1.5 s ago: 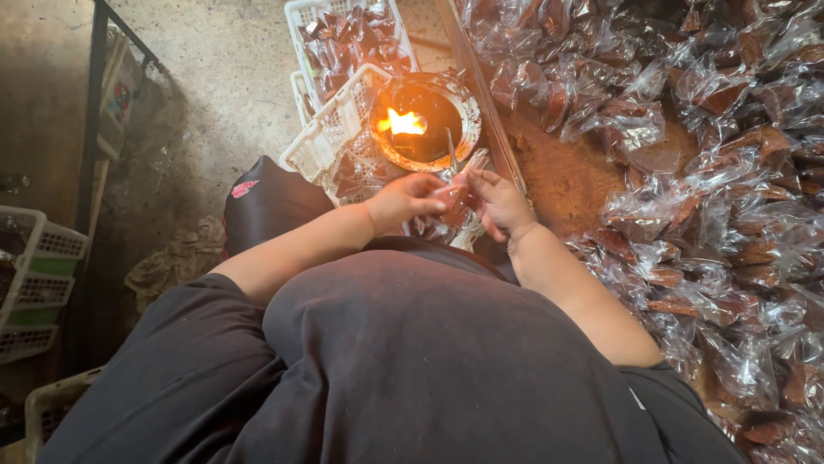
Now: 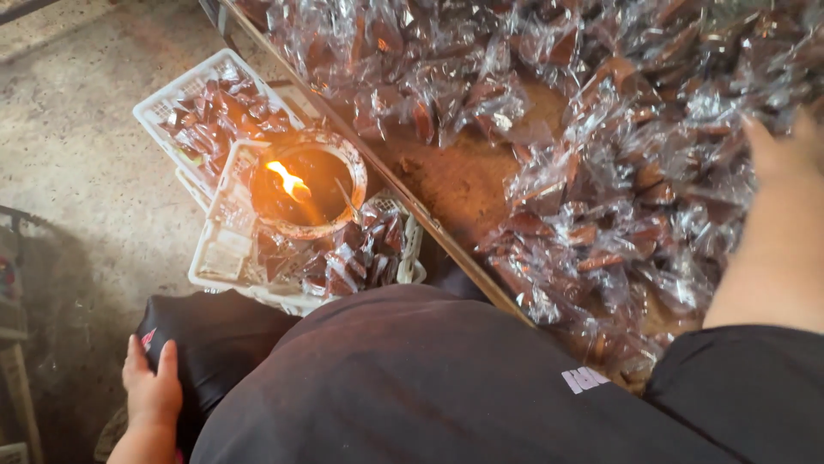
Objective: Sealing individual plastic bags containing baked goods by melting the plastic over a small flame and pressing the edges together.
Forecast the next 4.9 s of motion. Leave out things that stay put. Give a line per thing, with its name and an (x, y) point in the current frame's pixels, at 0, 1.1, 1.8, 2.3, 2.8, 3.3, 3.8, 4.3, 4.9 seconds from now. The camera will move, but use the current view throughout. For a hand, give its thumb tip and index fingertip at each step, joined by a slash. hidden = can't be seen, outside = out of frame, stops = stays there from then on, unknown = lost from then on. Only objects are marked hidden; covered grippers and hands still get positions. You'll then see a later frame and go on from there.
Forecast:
brown cake slice in clear bag: hidden (431, 165) (431, 165) (412, 150) (314, 232) (325, 235) (325, 252) (334, 241) (342, 234)
heap of bagged brown cake slices: (721, 148) (470, 114) (463, 138) (449, 188) stops
left hand: (169, 346)/(133, 338) (130, 358)/(94, 357) (155, 348)/(138, 331) (227, 303)/(222, 262) (326, 257)/(312, 233) (311, 252)/(305, 243) (306, 258)/(299, 266) (349, 268)/(338, 259) (348, 258)/(348, 260)
right hand: (744, 119)/(801, 107) (497, 96)/(508, 78) (494, 118)/(498, 92) (401, 133)/(406, 142) (330, 250)/(322, 227) (337, 234)/(316, 213) (338, 259)/(337, 253) (359, 193)/(359, 195) (335, 232)/(331, 232)

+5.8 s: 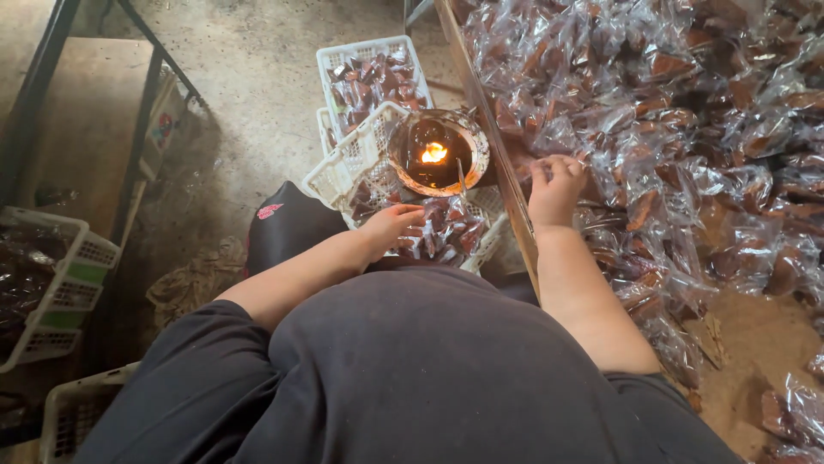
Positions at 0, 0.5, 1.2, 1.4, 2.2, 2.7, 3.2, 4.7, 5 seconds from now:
brown cake slice in clear bag: (551, 174) (438, 216) (434, 208) (430, 205) (434, 211) (439, 205) (427, 197) hidden hidden
left hand: (424, 213)/(421, 208) (423, 213)/(442, 197) (446, 234)/(446, 191) (427, 214)/(422, 198) (420, 201)/(412, 208) (449, 231)/(442, 227) (433, 201)/(444, 209) (440, 218)/(439, 204) (439, 213)/(432, 209)
right hand: (532, 166)/(540, 167) (463, 200)/(465, 197) (452, 196)/(453, 201) (457, 191)/(456, 197) (438, 223)/(445, 214) (490, 172)/(485, 180) (469, 190)/(464, 184) (442, 214)/(455, 174) (465, 199)/(457, 183)

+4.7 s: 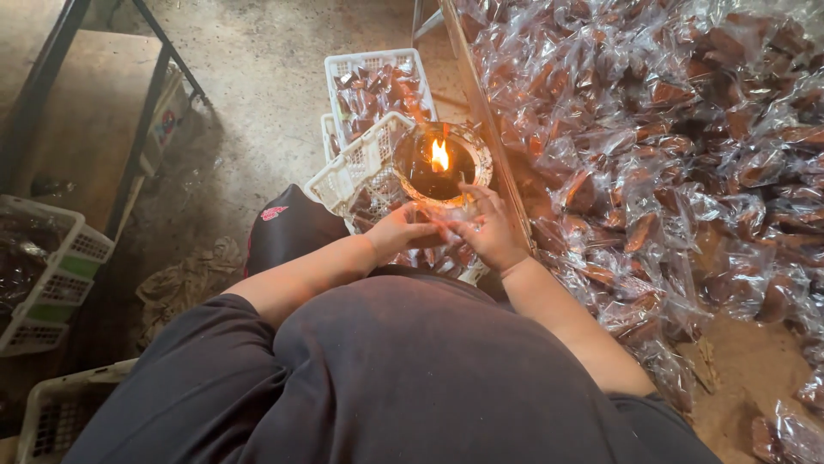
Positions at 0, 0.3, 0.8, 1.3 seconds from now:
brown cake slice in clear bag: (435, 227) (444, 230) (448, 240) (424, 206)
left hand: (442, 230)/(442, 215) (441, 225)/(435, 220) (450, 265)/(445, 236) (433, 204)/(439, 208)
right hand: (445, 226)/(460, 187) (468, 212)/(461, 196) (470, 208)/(467, 220) (492, 194)/(486, 194)

